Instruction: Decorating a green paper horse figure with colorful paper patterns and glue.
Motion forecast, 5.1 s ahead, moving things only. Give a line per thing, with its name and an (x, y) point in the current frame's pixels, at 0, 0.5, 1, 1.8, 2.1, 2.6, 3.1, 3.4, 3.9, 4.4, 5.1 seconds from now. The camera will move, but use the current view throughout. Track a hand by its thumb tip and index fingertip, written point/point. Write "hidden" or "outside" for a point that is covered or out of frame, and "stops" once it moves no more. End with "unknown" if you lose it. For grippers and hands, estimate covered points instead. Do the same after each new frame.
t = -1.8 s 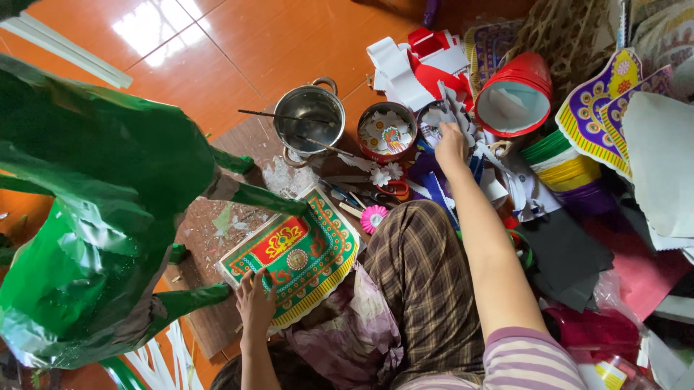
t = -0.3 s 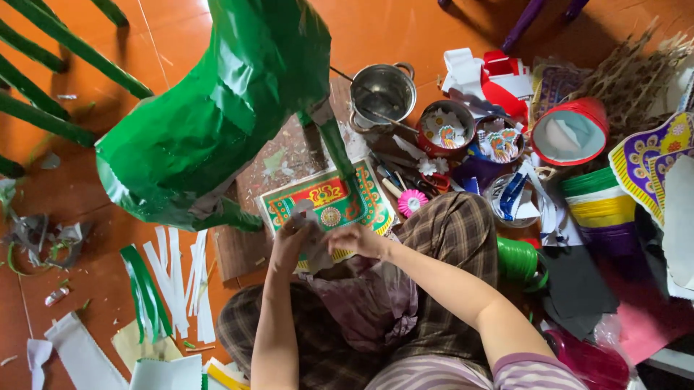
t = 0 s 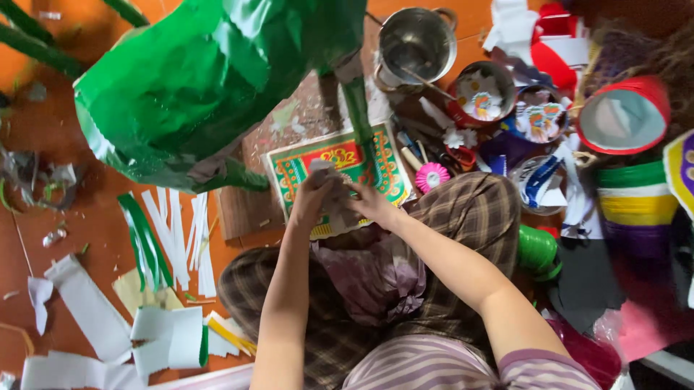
small white paper cutout: (334, 195) (339, 184) (349, 195) (345, 191) (343, 192) (348, 188) (347, 188) (343, 169) stops
long gray scalloped paper strip: (523, 73) (523, 73) (523, 73) (523, 73) (523, 73) (514, 46) (535, 13) (596, 27) (569, 101) (552, 166) (552, 166)
left hand: (336, 183)/(330, 174) (317, 163)/(312, 151) (352, 180)/(345, 156) (351, 168)/(344, 146) (347, 164)/(341, 146) (352, 163)/(344, 142) (349, 163)/(341, 142) (327, 138)/(333, 135) (298, 206)/(278, 193) (302, 190)/(296, 189) (299, 184)/(296, 183)
right hand: (343, 199)/(341, 187) (352, 204)/(348, 189) (361, 199)/(358, 189) (393, 205)/(390, 201) (504, 92)/(501, 91) (531, 58)/(534, 38) (544, 27)/(539, 33) (581, 60)/(586, 52) (544, 125)/(553, 116) (335, 229)/(326, 213) (317, 215)/(325, 216)

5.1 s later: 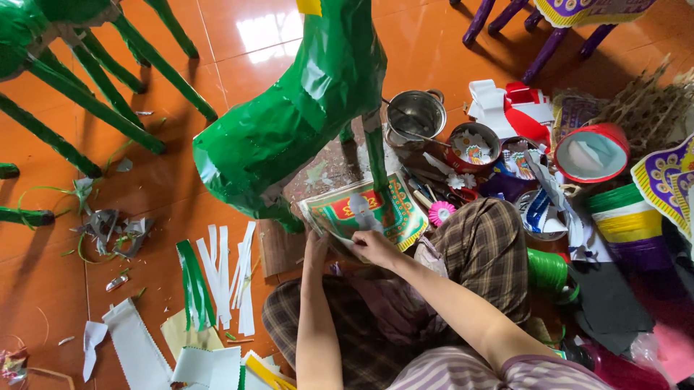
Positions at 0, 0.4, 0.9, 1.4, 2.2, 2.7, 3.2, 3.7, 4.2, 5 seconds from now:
green and red patterned saddle sheet: (362, 220) (355, 223) (353, 273) (297, 261) (274, 200) (290, 189) (292, 187) (284, 191) (285, 201) (289, 195)
small white paper cutout: (364, 214) (362, 218) (334, 235) (298, 257) (280, 197) (287, 192) (292, 195) stops
left hand: (331, 231)/(327, 232) (324, 215)/(310, 209) (327, 240)/(327, 233) (207, 258)/(212, 258) (191, 218)/(185, 227) (238, 174)/(203, 156) (282, 131)/(250, 106) (277, 133)/(250, 111) (251, 142)/(214, 114) (238, 223)/(204, 206)
right hand: (349, 247)/(356, 249) (351, 270)/(360, 269) (335, 259)/(324, 238) (355, 222)/(350, 215) (325, 132)/(346, 153) (331, 125)/(351, 144) (352, 121)/(357, 97) (328, 128)/(342, 53) (366, 92)/(365, 76) (274, 170)/(238, 148)

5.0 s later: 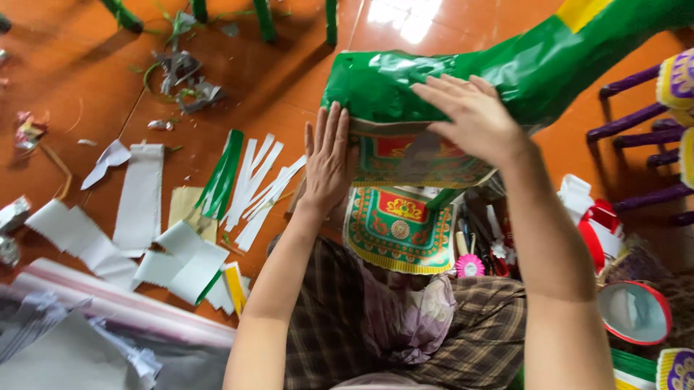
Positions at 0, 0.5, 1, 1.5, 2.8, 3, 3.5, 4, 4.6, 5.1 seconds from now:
green paper horse with yellow mane: (445, 92) (445, 92) (445, 92) (445, 92) (445, 92) (445, 92) (445, 92) (445, 92) (431, 107) (483, 155)
green and red patterned saddle sheet: (418, 157) (416, 162) (416, 162) (416, 162) (416, 162) (416, 162) (416, 162) (416, 162) (416, 162) (492, 207)
green fringed paper tail: (221, 175) (221, 175) (215, 176) (209, 179) (318, 243) (398, 252) (432, 246) (381, 239) (285, 233) (336, 171)
thin glue brush stick: hidden hidden hidden hidden (540, 225) (518, 290) (474, 278) (526, 197) (501, 190) hidden
left hand: (354, 146)/(343, 112) (214, 186)/(209, 177) (241, 140)/(233, 134) (229, 136)/(228, 139) (311, 247)/(311, 227) (379, 251)/(389, 227) (423, 246)/(427, 223) (369, 235)/(362, 213) (268, 235)/(260, 213) (350, 191)/(355, 170)
right hand: (430, 127)/(416, 84) (478, 249)/(469, 225) (512, 255)/(501, 241) (513, 252)/(501, 240) (522, 264)/(513, 254) (502, 294)/(492, 285) (470, 305)/(461, 290) (521, 218)/(531, 209) (307, 184)/(320, 178) (369, 239)/(381, 252)

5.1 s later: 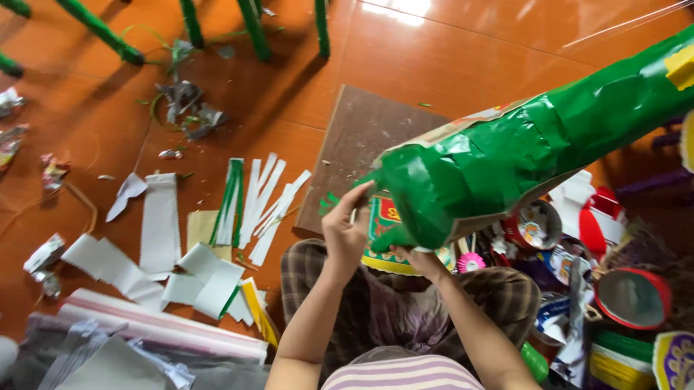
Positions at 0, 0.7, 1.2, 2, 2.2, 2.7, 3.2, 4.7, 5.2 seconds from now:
green paper horse with yellow mane: (493, 163) (550, 150) (571, 157) (596, 190) (604, 185) (606, 187) (534, 152) (439, 121) (439, 121)
green and red patterned saddle sheet: (504, 211) (570, 202) (609, 196) (576, 270) (587, 268) (593, 264) (528, 216) (419, 177) (419, 177)
green fringed paper tail: (352, 190) (508, 182) (547, 194) (529, 223) (536, 218) (549, 210) (421, 193) hidden hidden
left hand: (367, 205)/(370, 186) (554, 218)/(535, 168) (589, 233)/(579, 177) (480, 176)/(515, 151) (457, 189)/(472, 166) (460, 219)/(465, 190) (379, 223)/(388, 196) (308, 183)/(309, 184) (307, 181)/(305, 175)
right hand: (385, 242)/(398, 253) (448, 248)/(445, 233) (457, 262)/(453, 245) (489, 270)/(486, 242) (497, 273)/(494, 243) (498, 269)/(495, 239) (406, 234)/(412, 216) (481, 239)/(487, 223) (513, 258)/(513, 255)

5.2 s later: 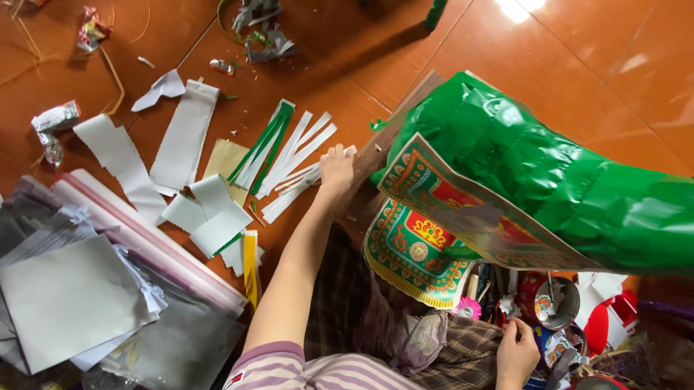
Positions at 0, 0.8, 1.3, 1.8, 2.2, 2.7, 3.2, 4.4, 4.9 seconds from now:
green paper horse with yellow mane: (531, 173) (531, 173) (531, 173) (519, 175) (523, 178) (543, 188) stops
white fringed paper tassel: (314, 173) (488, 265) outside outside outside outside stops
left hand: (347, 158)/(348, 152) (472, 254)/(483, 255) outside outside outside outside (375, 229)/(371, 222) (330, 226)/(329, 227) (343, 228)/(340, 228)
right hand: (514, 325)/(515, 322) (488, 298)/(507, 281) outside outside outside outside (544, 385)/(535, 386) (554, 368)/(550, 366) (551, 363)/(549, 366)

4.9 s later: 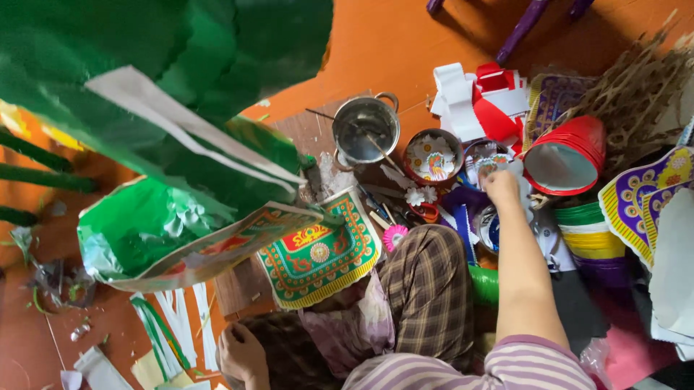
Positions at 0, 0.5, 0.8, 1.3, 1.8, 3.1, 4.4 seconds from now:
round colorful patterned paper cutout: (490, 170) (353, 143) (346, 161) (366, 177) (328, 248) (174, 39) (186, 8)
left hand: (233, 326)/(233, 327) (233, 330)/(230, 330) (233, 331)/(230, 330) (242, 314)/(222, 303) (338, 273)/(323, 259) (71, 69)/outside (11, 261)/outside
right hand: (483, 184)/(486, 186) (358, 145)/(354, 141) (348, 159)/(344, 162) (378, 186)/(368, 181) (330, 285)/(324, 257) (203, 88)/outside (471, 218)/(482, 195)

